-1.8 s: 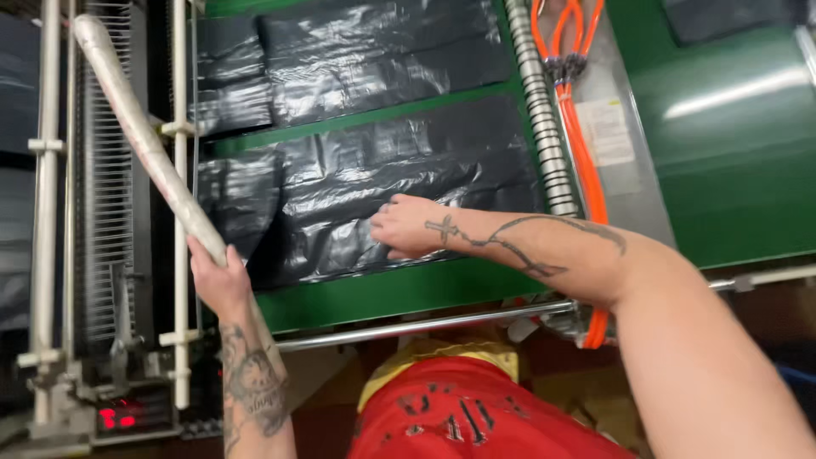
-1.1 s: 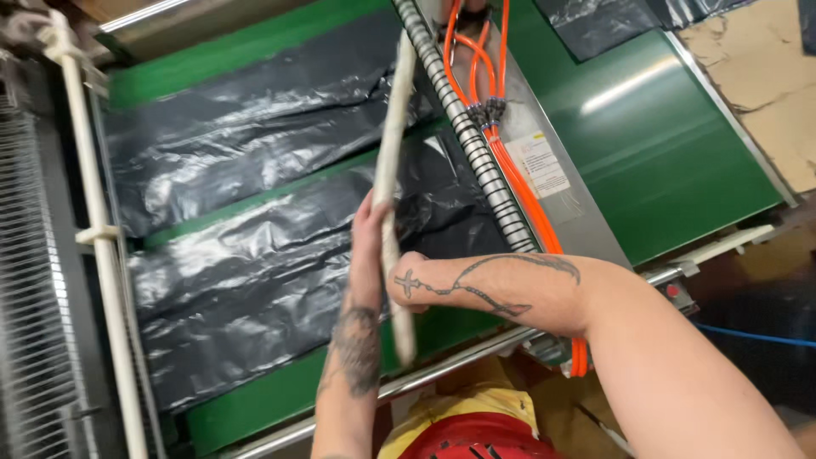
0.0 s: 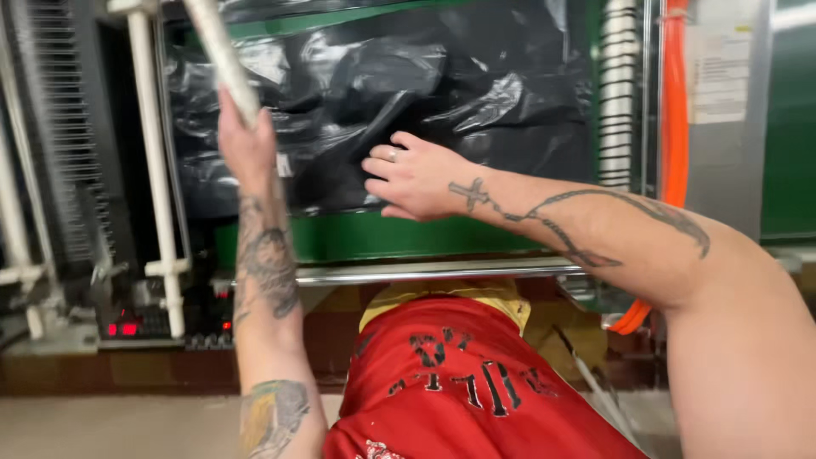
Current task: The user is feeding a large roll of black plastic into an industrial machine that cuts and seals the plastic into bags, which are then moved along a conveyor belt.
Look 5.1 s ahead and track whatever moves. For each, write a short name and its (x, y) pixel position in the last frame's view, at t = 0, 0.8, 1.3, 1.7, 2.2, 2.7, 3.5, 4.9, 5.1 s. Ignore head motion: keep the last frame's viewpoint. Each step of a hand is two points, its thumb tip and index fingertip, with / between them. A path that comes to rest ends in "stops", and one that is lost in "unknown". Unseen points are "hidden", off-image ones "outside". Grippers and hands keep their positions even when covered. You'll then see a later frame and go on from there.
white tape-wrapped stick: (240, 92) (321, 141) (178, 150) (343, 71) (378, 87) (42, 231) (465, 76) (338, 70) (478, 90)
stack of black plastic bags: (383, 115) (404, 109) (415, 107) (446, 120) (400, 125) (403, 111) (381, 135) (429, 100) (397, 122)
left hand: (264, 112)/(220, 87) (330, 192)/(306, 158) (223, 185)/(179, 170) (357, 73)/(326, 47) (377, 112)/(365, 84) (131, 255)/(102, 233) (481, 66)/(474, 55) (357, 94)/(327, 67) (491, 90)/(482, 64)
right hand: (385, 215)/(381, 185) (463, 184)/(468, 170) (432, 196)/(431, 171) (397, 163)/(396, 144) (458, 170)/(450, 161) (448, 185)/(444, 159) (470, 156)/(480, 121) (402, 182)/(402, 151) (429, 189)/(423, 168)

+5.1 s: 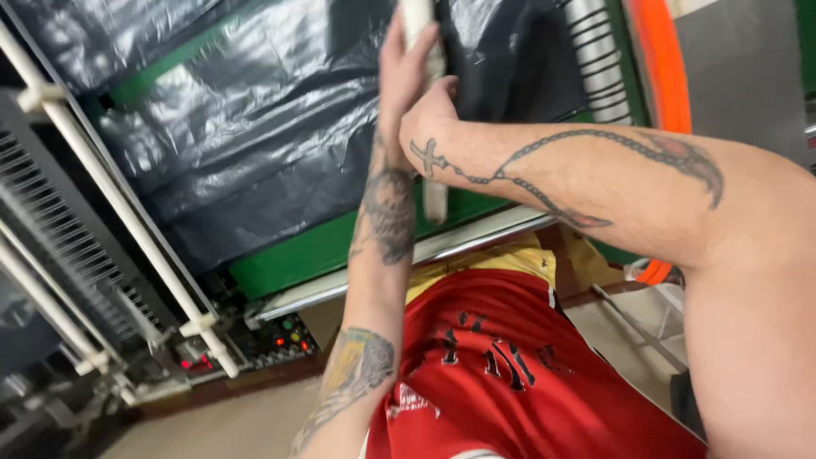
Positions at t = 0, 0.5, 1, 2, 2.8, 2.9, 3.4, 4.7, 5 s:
white tape-wrapped stick: (421, 32) (265, 188) (147, 226) (318, 142) (136, 184) (178, 117) outside (171, 135) (185, 171)
stack of black plastic bags: (344, 108) (327, 119) (337, 120) (331, 120) (327, 130) (363, 117) (307, 119) (314, 151) (314, 151)
left hand: (434, 27)/outside (305, 226)/(258, 206) (219, 246)/(173, 257) (342, 187)/(307, 156) (194, 198)/(142, 202) (214, 127)/(161, 123) outside (223, 158)/(168, 145) (249, 219)/(199, 201)
right hand: (403, 165)/(391, 145) (397, 128)/(420, 146) (392, 187)/(380, 162) (429, 127)/(424, 116) (360, 219)/(330, 192) (345, 224)/(325, 196) (464, 56)/(474, 25) (350, 245)/(352, 218) (389, 227)/(393, 202)

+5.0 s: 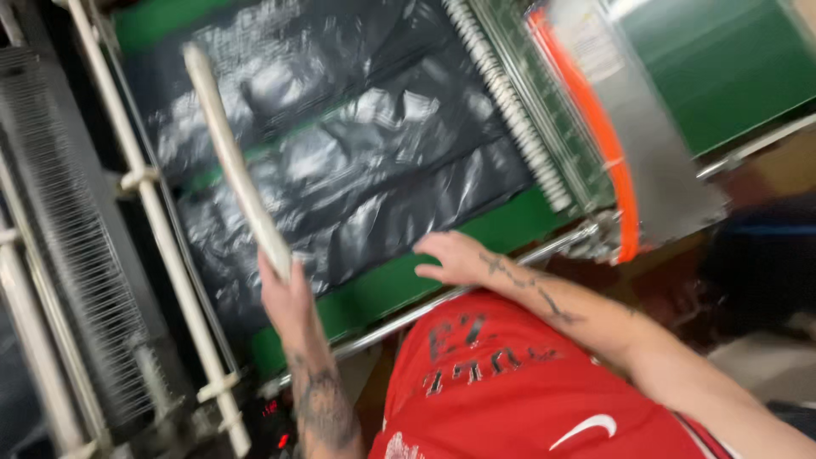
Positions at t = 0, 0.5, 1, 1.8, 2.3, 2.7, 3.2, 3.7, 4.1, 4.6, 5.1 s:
white tape-wrapped stick: (258, 219) (277, 277) (286, 285) (242, 193) (394, 129) (300, 206) (278, 273) (208, 270) (269, 133) (377, 122) (171, 218)
stack of black plastic bags: hidden hidden hidden (290, 233) (339, 182) (347, 183) (338, 211) (348, 191) (369, 173) (346, 200) (346, 200)
left hand: (299, 260)/(261, 246) (326, 322)/(287, 315) (331, 328)/(294, 322) (276, 225)/(237, 210) (401, 155)/(381, 133) (331, 255)/(297, 233) (320, 334)/(284, 322) (258, 301)/(215, 300) (299, 159)/(284, 162) (382, 123)/(371, 110) (230, 267)/(189, 254)
right hand: (414, 269)/(416, 252) (456, 259)/(462, 247) (454, 258)/(462, 249) (337, 311)/(316, 288) (485, 187)/(516, 157) (534, 144)/(547, 140) (456, 206)/(468, 189) (371, 262)/(369, 242) (335, 215)/(344, 176) (521, 120)/(518, 126) (339, 261)/(335, 252)

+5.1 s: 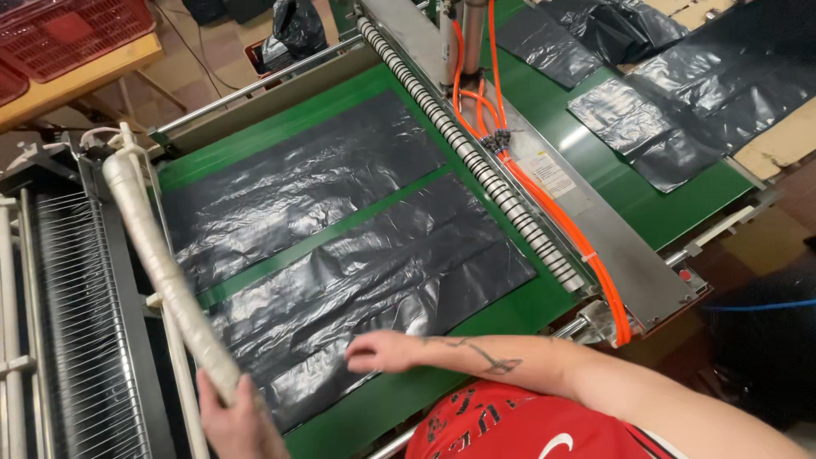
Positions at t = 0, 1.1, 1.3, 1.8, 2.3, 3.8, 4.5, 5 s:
white tape-wrapped stick: (198, 331) (392, 229) (317, 270) (178, 368) (366, 235) (280, 264) (306, 274) (182, 395)
left hand: (247, 377)/(208, 367) (401, 233)/(384, 218) (328, 283)/(329, 274) (224, 393)/(176, 389) (389, 265)/(366, 248) (312, 291)/(281, 283) (316, 290)/(317, 286) (232, 414)/(174, 416)
right hand: (350, 366)/(345, 358) (462, 233)/(477, 229) (424, 269)/(434, 249) (346, 385)/(325, 348) (398, 269)/(403, 257) (361, 313)/(359, 292) (487, 232)/(467, 237) (371, 336)/(352, 348)

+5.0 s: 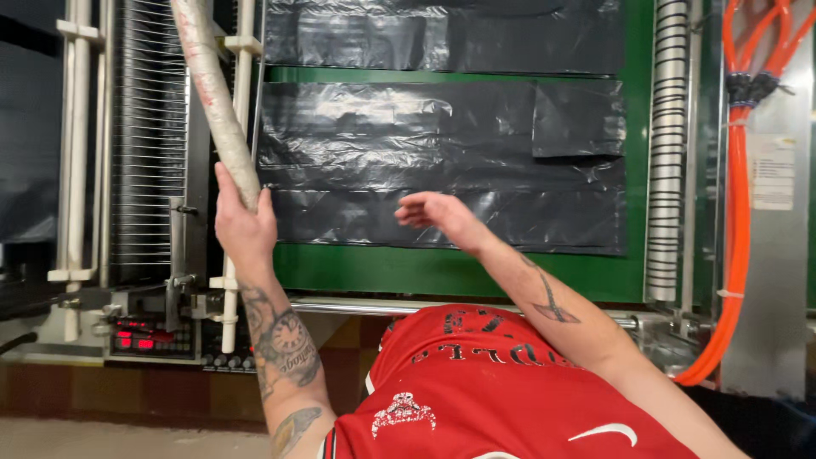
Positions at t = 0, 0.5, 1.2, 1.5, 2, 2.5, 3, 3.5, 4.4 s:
white tape-wrapped stick: (231, 147) (474, 104) (367, 131) (239, 130) (398, 92) (476, 120) (267, 121) (337, 94) (368, 133)
stack of black plastic bags: (440, 166) (448, 165) (452, 169) (457, 161) (482, 163) (481, 165) (481, 165) (487, 165) (463, 174)
left hand: (268, 191)/(218, 163) (482, 134)/(462, 98) (375, 155)/(357, 127) (270, 171)/(225, 147) (408, 123)/(387, 89) (483, 127)/(477, 109) (297, 169)/(253, 132) (348, 130)/(327, 93) (385, 156)/(361, 124)
right hand: (428, 202)/(401, 200) (466, 179)/(481, 160) (553, 164)/(579, 144) (467, 190)/(471, 170) (397, 221)/(410, 179) (588, 207)/(607, 204) (450, 232)/(448, 210) (399, 256)/(392, 216) (558, 153)/(587, 136)

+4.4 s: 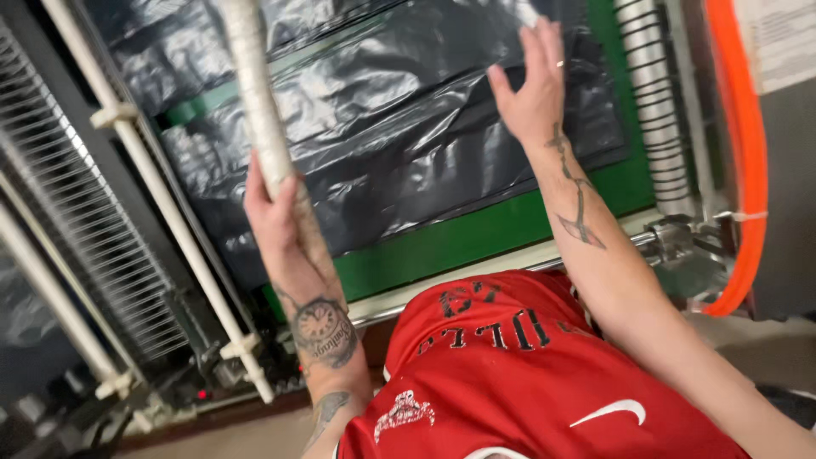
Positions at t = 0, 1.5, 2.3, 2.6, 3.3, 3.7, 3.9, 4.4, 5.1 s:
white tape-wrapped stick: (270, 147) (317, 122) (200, 135) (426, 65) (253, 174) (177, 194) (193, 134) (263, 172) (298, 246)
stack of black plastic bags: (395, 140) (398, 142) (425, 127) (392, 143) (413, 123) stops
left hand: (299, 165)/(260, 138) (336, 154)/(299, 121) (246, 166)/(194, 150) (443, 94)/(411, 59) (292, 207)/(241, 187) (231, 215)/(172, 210) (241, 169)/(183, 151) (307, 216)/(264, 196) (341, 282)/(304, 273)
right hand: (495, 66)/(523, 27) (532, 89)/(559, 60) (359, 273)/(337, 226) (486, 96)/(507, 74) (505, 110)/(504, 94) (393, 262)/(375, 244) (377, 302)/(356, 281) (430, 220)/(421, 209) outside

